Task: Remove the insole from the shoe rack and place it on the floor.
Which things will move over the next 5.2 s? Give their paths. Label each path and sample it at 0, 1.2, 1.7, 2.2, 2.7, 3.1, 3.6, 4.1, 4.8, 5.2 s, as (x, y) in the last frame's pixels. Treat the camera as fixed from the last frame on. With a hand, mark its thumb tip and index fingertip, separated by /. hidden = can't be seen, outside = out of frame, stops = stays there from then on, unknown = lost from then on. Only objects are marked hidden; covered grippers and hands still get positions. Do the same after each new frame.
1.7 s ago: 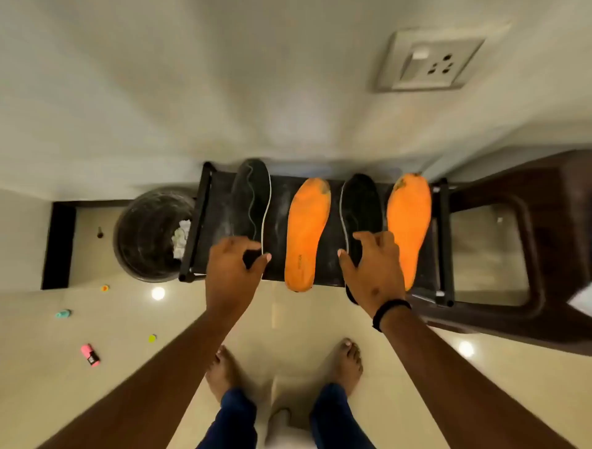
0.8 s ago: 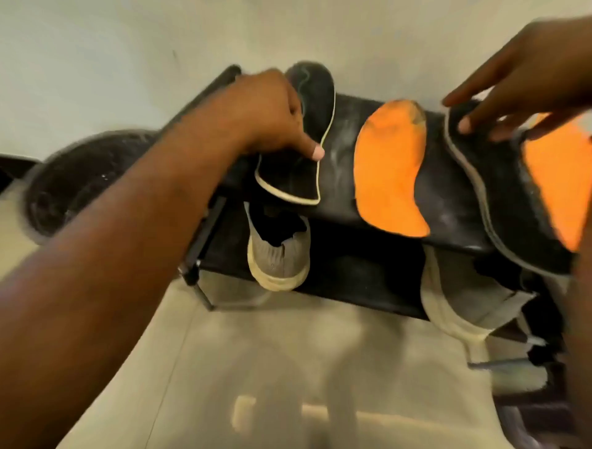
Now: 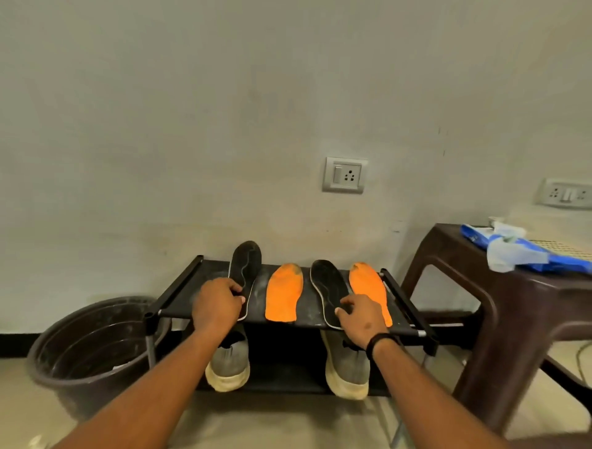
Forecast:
black insole with a wavy line: (243, 276) outside outside outside outside stops
plain black insole: (330, 291) outside outside outside outside stops
orange insole with a dark worn toe: (284, 293) (284, 293) (284, 293) (284, 293) (284, 293) (284, 293) (288, 292) (275, 288) outside outside
orange insole: (370, 289) (370, 289) (370, 289) (370, 289) (370, 289) (370, 289) (364, 286) (339, 306) outside outside
left hand: (242, 295)/(242, 290) outside outside outside outside (329, 325)/(327, 333) (285, 305)/(267, 289) (262, 278)/(260, 288) outside outside
right hand: (336, 308)/(341, 303) outside outside outside outside (338, 344)/(345, 360) (367, 307)/(373, 299) (350, 300)/(346, 291) outside outside

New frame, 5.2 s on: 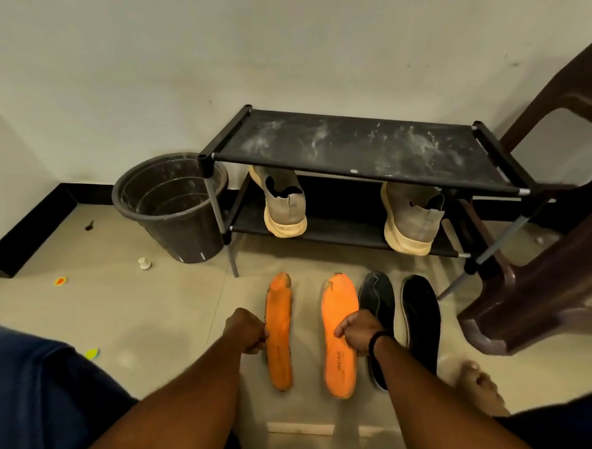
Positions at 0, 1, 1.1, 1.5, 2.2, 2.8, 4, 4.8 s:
orange insole with a dark worn toe: (278, 331) (299, 331) stops
grey slip-on shoe: (281, 202) (281, 202) (281, 202) (281, 202) (281, 202) (281, 202) (133, 328) (127, 333)
grey slip-on shoe: (412, 218) (412, 218) (412, 218) (412, 218) (407, 203) (345, 266) (145, 328) (169, 318)
left hand: (266, 332)/(263, 335) (307, 247)/(301, 247) (318, 223)/(312, 223) (383, 227)/(384, 228) (400, 216)/(399, 203) (330, 255)/(338, 241) (132, 314)/(140, 304) (175, 347)/(172, 332)
right hand: (351, 334)/(334, 336) (339, 278)/(334, 278) (335, 251)/(328, 256) (383, 171)/(376, 180) (402, 194)/(412, 200) (282, 206)/(293, 206) (193, 264)/(204, 257) (218, 338)/(203, 311)

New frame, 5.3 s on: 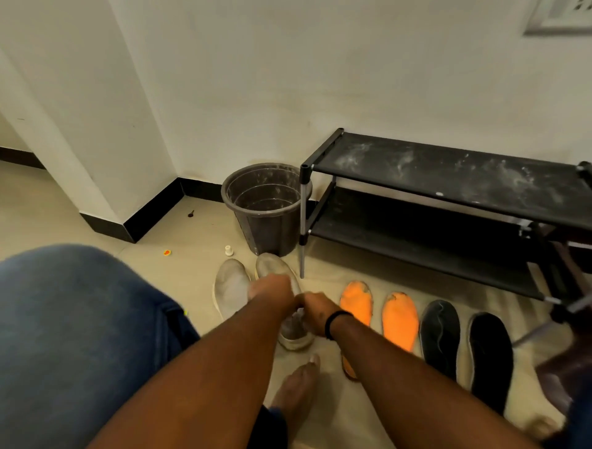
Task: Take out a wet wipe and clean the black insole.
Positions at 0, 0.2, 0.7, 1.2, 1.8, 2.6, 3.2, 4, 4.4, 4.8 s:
black insole with a wavy line: (440, 343) (440, 343) (440, 343) (440, 343) (440, 343) (440, 343) (440, 343) (440, 343) (440, 343) (458, 342)
white wet wipe: outside outside outside outside outside outside outside (566, 311) (494, 414) (459, 426)
left hand: (286, 301)/(281, 292) (341, 282)/(338, 275) (580, 264)/(564, 266) outside outside outside outside (502, 288)/(511, 304) (428, 366)/(422, 366) (437, 379)/(419, 370)
right hand: (296, 316)/(292, 312) (340, 297)/(336, 288) (580, 279)/(587, 277) outside outside outside outside (574, 264)/(553, 257) (485, 362)/(487, 358) (460, 380)/(467, 384)

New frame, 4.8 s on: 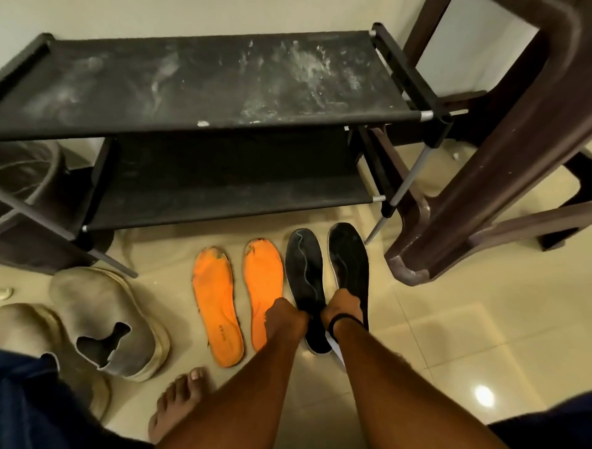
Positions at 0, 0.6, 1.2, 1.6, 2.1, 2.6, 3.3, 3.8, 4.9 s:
black insole with a wavy line: (307, 285) (293, 284) (219, 55) (227, 103) (211, 126) (225, 114) (245, 89) stops
white wet wipe: (335, 347) (344, 306) (333, 97) (318, 101) (334, 81) (327, 88) (326, 95) (341, 100) (281, 88)
left hand: (308, 315)/(292, 313) (283, 288)/(271, 285) outside outside/(216, 31) (261, 80)/(247, 66) (255, 98)/(249, 80) (258, 94)/(248, 59) (258, 94)/(248, 68) (257, 92)/(248, 64)
right hand: (327, 305)/(335, 303) (316, 272)/(327, 261) (238, 22)/(231, 19) (265, 22)/(264, 22) (290, 28)/(288, 24) (283, 53)/(274, 62) (281, 75)/(280, 78) (283, 60)/(275, 65) (286, 69)/(281, 77)

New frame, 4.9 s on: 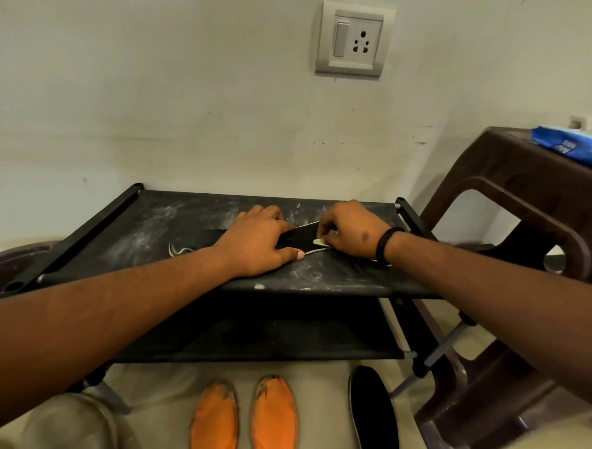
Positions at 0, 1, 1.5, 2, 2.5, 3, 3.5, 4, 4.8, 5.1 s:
white wet wipe: (321, 243) (378, 262) (376, 259) (373, 262) (372, 259) (372, 257) (375, 260) (330, 236) stops
right hand: (328, 231)/(323, 235) (336, 230)/(336, 232) (335, 222)/(332, 229) (325, 229)/(321, 233) (322, 231)/(316, 234) (319, 233)/(313, 236) (323, 234)/(312, 240) (339, 230)/(327, 232) (339, 233)/(330, 232) (341, 230)/(333, 228)

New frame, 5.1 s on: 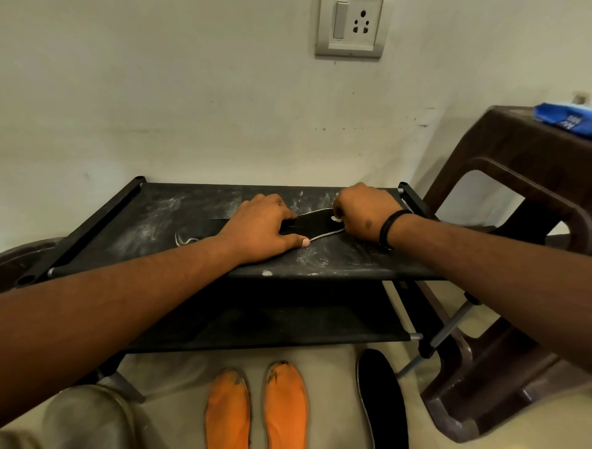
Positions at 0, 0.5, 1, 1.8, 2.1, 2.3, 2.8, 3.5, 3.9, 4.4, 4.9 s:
white wet wipe: (336, 219) (318, 233) (328, 217) (306, 227) (309, 225) (328, 214) (330, 224) (335, 218) (321, 221) (319, 213) hidden
left hand: (308, 239)/(300, 214) (308, 239)/(299, 217) (307, 238)/(299, 216) (308, 239)/(299, 220) (308, 238)/(299, 218) (308, 238)/(299, 215) (308, 238)/(299, 214) (307, 238)/(300, 213) (307, 239)/(298, 217) (308, 239)/(299, 217) (311, 242)/(292, 229)
right hand: (346, 215)/(338, 214) (332, 222)/(324, 222) (334, 214)/(328, 211) (317, 219)/(308, 222) (322, 217)/(312, 218) (332, 215)/(321, 215) (338, 218)/(327, 221) (339, 215)/(328, 219) (327, 218)/(317, 222) (326, 210)/(316, 211) (317, 224)/(306, 232)

